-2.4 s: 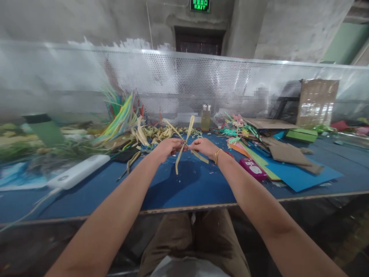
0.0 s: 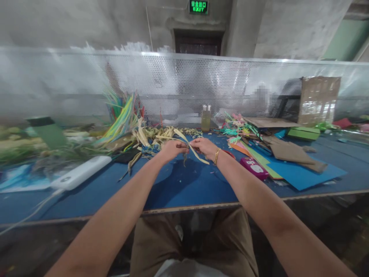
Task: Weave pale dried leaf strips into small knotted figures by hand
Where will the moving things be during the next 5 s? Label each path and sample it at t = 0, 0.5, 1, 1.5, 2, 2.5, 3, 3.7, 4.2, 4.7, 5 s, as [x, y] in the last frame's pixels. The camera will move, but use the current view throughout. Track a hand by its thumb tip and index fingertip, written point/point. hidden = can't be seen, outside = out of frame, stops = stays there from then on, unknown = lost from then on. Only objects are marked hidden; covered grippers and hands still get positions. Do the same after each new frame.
knotted pale dried leaf strips: [189, 144] [187, 145] [186, 141] [187, 141] [187, 143] [184, 141] [184, 141] [183, 138] [182, 138] [182, 137] [179, 135]
left hand: [189, 151]/[189, 151] [186, 147]/[186, 150] [185, 144]/[185, 142] [185, 144]/[185, 143] [187, 143]/[185, 145] [184, 141]/[185, 144] unknown

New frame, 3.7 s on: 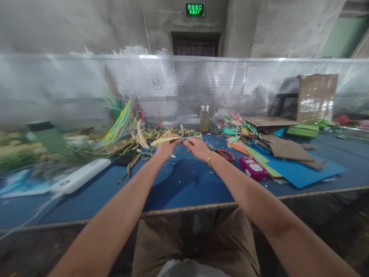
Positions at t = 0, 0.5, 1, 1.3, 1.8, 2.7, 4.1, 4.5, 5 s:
right hand: [185, 142]/[184, 148] [185, 141]/[184, 148] [187, 143]/[184, 147] [188, 144]/[183, 148] [191, 134]/[192, 138] [189, 140]/[186, 146] [193, 130]/[192, 140] [187, 140]/[187, 146] [187, 140]/[186, 146]

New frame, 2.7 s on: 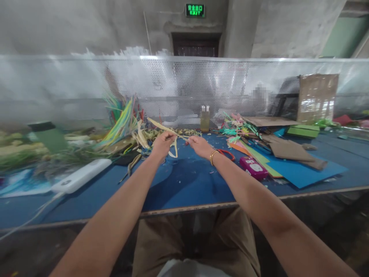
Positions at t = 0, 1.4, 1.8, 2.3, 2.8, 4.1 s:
knotted pale dried leaf strips: [176, 136] [177, 135] [182, 138] [180, 136] [180, 138] [183, 140]
left hand: [176, 137]/[177, 138] [177, 136]/[178, 137] [182, 141]/[184, 142] [181, 139]/[182, 141] [180, 140]/[180, 139] [183, 141]/[186, 141]
right hand: [189, 140]/[186, 146] [193, 131]/[192, 141] [187, 140]/[187, 146] [187, 140]/[186, 147] [188, 141]/[186, 147] [188, 140]/[187, 144]

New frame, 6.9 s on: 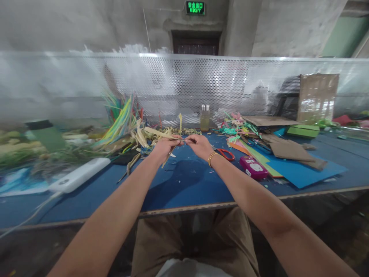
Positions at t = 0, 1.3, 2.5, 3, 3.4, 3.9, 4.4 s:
right hand: [186, 141]/[184, 143] [178, 154]/[180, 159] [187, 137]/[187, 137] [181, 140]/[182, 137] [179, 141]/[179, 144] [175, 141]/[173, 140] [187, 138]/[189, 142]

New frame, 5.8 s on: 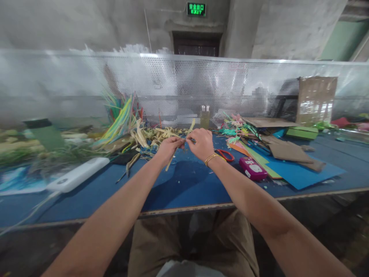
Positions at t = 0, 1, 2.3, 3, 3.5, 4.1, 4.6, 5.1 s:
left hand: [185, 141]/[184, 145] [182, 139]/[182, 141] [185, 141]/[186, 144] [181, 137]/[181, 142] [181, 138]/[181, 140] [180, 137]/[180, 140] [180, 137]/[179, 137] [176, 136]/[174, 136]

